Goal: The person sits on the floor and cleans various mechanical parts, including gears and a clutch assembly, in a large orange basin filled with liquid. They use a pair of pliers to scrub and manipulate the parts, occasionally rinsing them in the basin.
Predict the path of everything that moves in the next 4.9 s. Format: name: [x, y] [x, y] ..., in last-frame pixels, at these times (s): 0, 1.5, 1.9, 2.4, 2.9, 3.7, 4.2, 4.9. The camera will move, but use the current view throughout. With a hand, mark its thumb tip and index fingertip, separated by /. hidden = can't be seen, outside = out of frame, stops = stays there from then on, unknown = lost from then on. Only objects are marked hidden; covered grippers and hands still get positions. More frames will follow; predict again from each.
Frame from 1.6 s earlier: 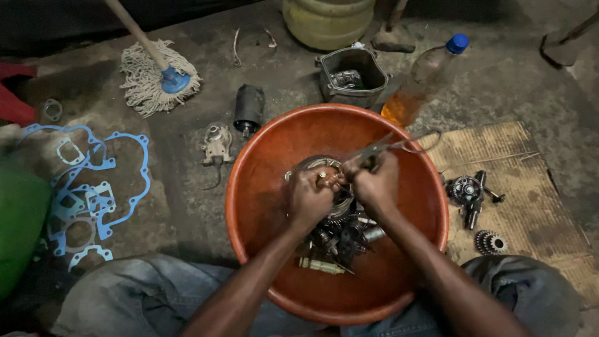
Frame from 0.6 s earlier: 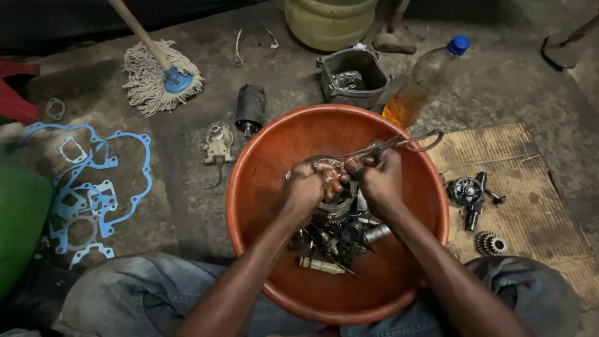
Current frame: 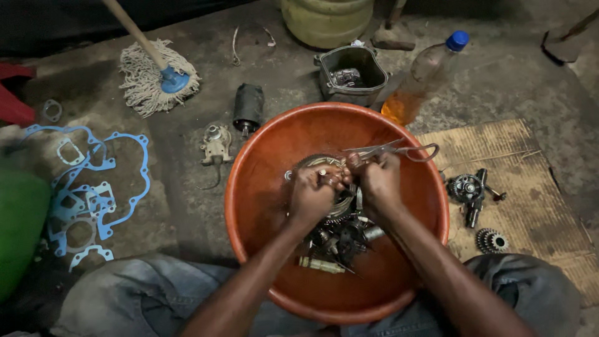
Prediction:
left hand: [333, 178]/[345, 178] [333, 176]/[338, 172] [326, 182]/[336, 171] [321, 190]/[333, 172] [325, 183]/[340, 169] [331, 172]/[337, 165] [331, 173]/[339, 171] [335, 183]/[343, 181]

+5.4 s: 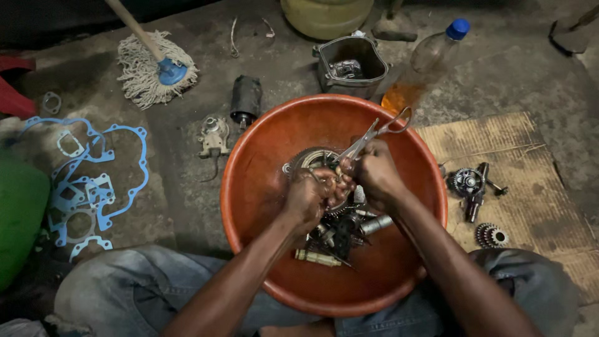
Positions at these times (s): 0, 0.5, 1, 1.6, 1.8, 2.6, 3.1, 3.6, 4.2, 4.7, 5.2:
metal scissors: [369, 137] [370, 140] [374, 143] [373, 143] [373, 144] [372, 144] [369, 144] [365, 145] [368, 146] [328, 212] [328, 212]
small metal engine valve: [324, 179] [321, 174] [319, 176] [317, 172] [316, 171] [317, 178] [321, 181] [321, 182] [321, 181] [303, 170] [302, 164]
small metal scoop cup: hidden hidden hidden hidden hidden hidden hidden hidden hidden [361, 191] [377, 173]
left hand: [332, 194]/[339, 185] [329, 190]/[338, 176] [326, 181]/[336, 176] [329, 184]/[334, 172] [329, 185]/[336, 173] [331, 189]/[335, 181] [329, 189]/[336, 184] [329, 181]/[336, 185] [336, 184]/[343, 180] [308, 173]/[321, 169] [303, 168]/[314, 168]
right hand: [346, 161]/[349, 161] [344, 163]/[351, 165] [348, 161]/[346, 164] [343, 155]/[344, 163] [341, 154]/[345, 163] [347, 164]/[349, 163] [343, 170]/[346, 166] [341, 169]/[347, 166] [346, 165]/[352, 164] [369, 202]/[352, 199] [371, 181]/[380, 175]

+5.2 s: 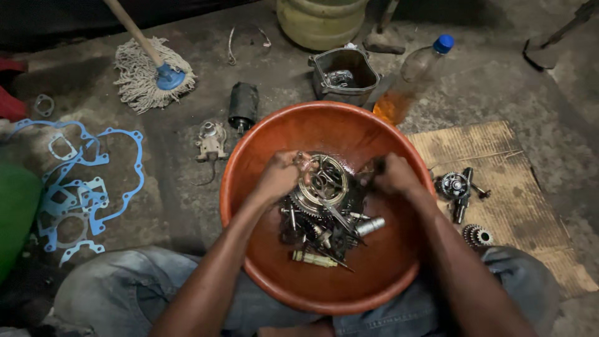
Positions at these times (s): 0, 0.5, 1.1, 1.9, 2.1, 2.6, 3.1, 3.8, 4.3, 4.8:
small metal engine valve: [301, 162] [302, 167] [308, 169] [304, 165] [300, 164] [297, 158] [312, 170] [305, 165] [301, 163] [312, 170]
small metal scoop cup: [371, 173] [364, 177] [337, 174] [366, 162] [360, 173] [354, 178] [360, 170] [361, 185] [358, 186] [339, 171]
left hand: [302, 166]/[313, 166] [310, 170]/[310, 174] [314, 176]/[313, 180] [307, 170]/[318, 158] [305, 165]/[316, 160] [311, 163]/[308, 158] [329, 174]/[333, 177] [314, 166]/[321, 169] [317, 166]/[315, 171] [320, 180]/[314, 188]
right hand: [366, 181]/[374, 175] [366, 188]/[364, 183] [331, 187]/[327, 169] [365, 174]/[360, 161] [354, 182]/[354, 169] [355, 191]/[347, 185] [350, 177]/[342, 154] [365, 189]/[366, 189] [359, 195]/[362, 192] [338, 180]/[334, 169]

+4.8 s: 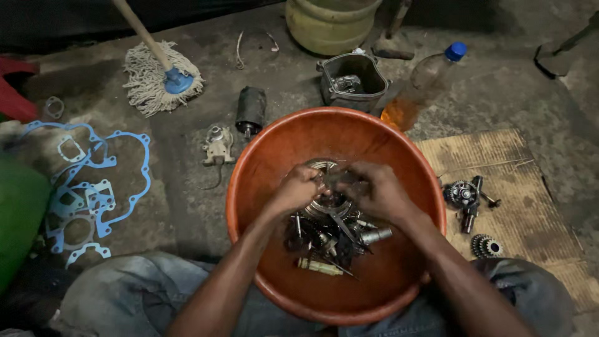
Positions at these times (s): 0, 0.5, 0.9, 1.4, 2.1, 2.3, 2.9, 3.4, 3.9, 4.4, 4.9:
small metal engine valve: [316, 178] [321, 185] [324, 188] [308, 179] [310, 178] [311, 178] [309, 169] [333, 183] [311, 174] [306, 171] [312, 177]
small metal scoop cup: [344, 180] [344, 182] [344, 183] [363, 170] [343, 171] [346, 175] [350, 188] [367, 169] [367, 193] [371, 177] [344, 178]
left hand: [325, 188]/[319, 197] [329, 192]/[322, 194] [316, 197]/[330, 188] [318, 183]/[321, 185] [328, 182]/[328, 176] [324, 186]/[326, 178] [322, 175]/[313, 171] [345, 198]/[337, 185] [312, 168]/[319, 170] [320, 177]/[319, 180] [321, 185]/[322, 189]
right hand: [343, 189]/[339, 177] [332, 191]/[333, 181] [333, 187]/[331, 180] [359, 177]/[366, 163] [341, 179]/[338, 165] [347, 172]/[344, 152] [349, 200]/[356, 183] [360, 189]/[361, 162] [367, 201]/[373, 196] [374, 190]/[375, 166] [340, 195]/[335, 169]

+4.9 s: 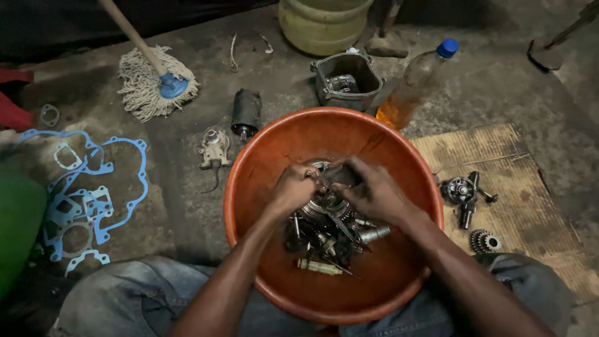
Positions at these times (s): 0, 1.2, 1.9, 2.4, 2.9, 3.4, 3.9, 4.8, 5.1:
small metal engine valve: [312, 175] [317, 178] [309, 172] [319, 178] [304, 169] [299, 179] [317, 165] [298, 166] [307, 173]
small metal scoop cup: [343, 175] [343, 173] [332, 192] [341, 180] [369, 178] [364, 184] [363, 182] [374, 175] [342, 175]
left hand: [321, 182]/[322, 187] [309, 189]/[320, 181] [324, 180]/[328, 192] [314, 186]/[328, 174] [313, 170]/[319, 174] [305, 152]/[312, 153] [322, 170]/[316, 156] [309, 171]/[316, 165] [315, 184]/[319, 177]
right hand: [340, 192]/[334, 167] [334, 178]/[339, 167] [325, 200]/[327, 186] [338, 169]/[334, 170] [371, 185]/[376, 176] [368, 193]/[372, 184] [367, 187]/[373, 177] [373, 188]/[376, 174] [338, 190]/[340, 164]

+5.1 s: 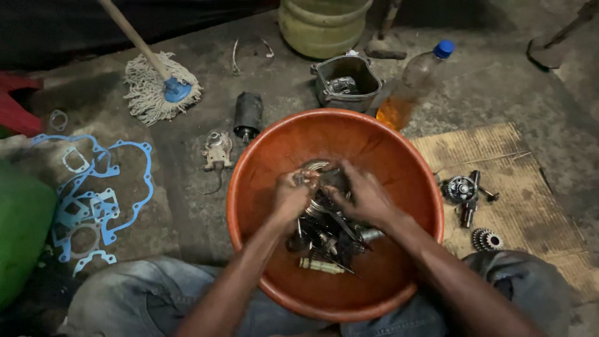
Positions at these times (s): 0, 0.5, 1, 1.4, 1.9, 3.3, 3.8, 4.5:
small metal scoop cup: [336, 179] [340, 173] [355, 162] [360, 189] [336, 178] [337, 184] [335, 188] [361, 193]
left hand: [311, 188]/[315, 181] [316, 182]/[318, 181] [315, 196]/[324, 184] [308, 178]/[315, 175] [310, 182]/[316, 178] [311, 188]/[314, 183] [310, 184]/[314, 181] [303, 176]/[310, 176]
right hand: [332, 193]/[334, 168] [331, 182]/[337, 163] [344, 164]/[346, 151] [360, 199]/[365, 190] [330, 186]/[328, 169] [339, 171]/[327, 183] [328, 189]/[337, 178] [366, 203]/[369, 200]

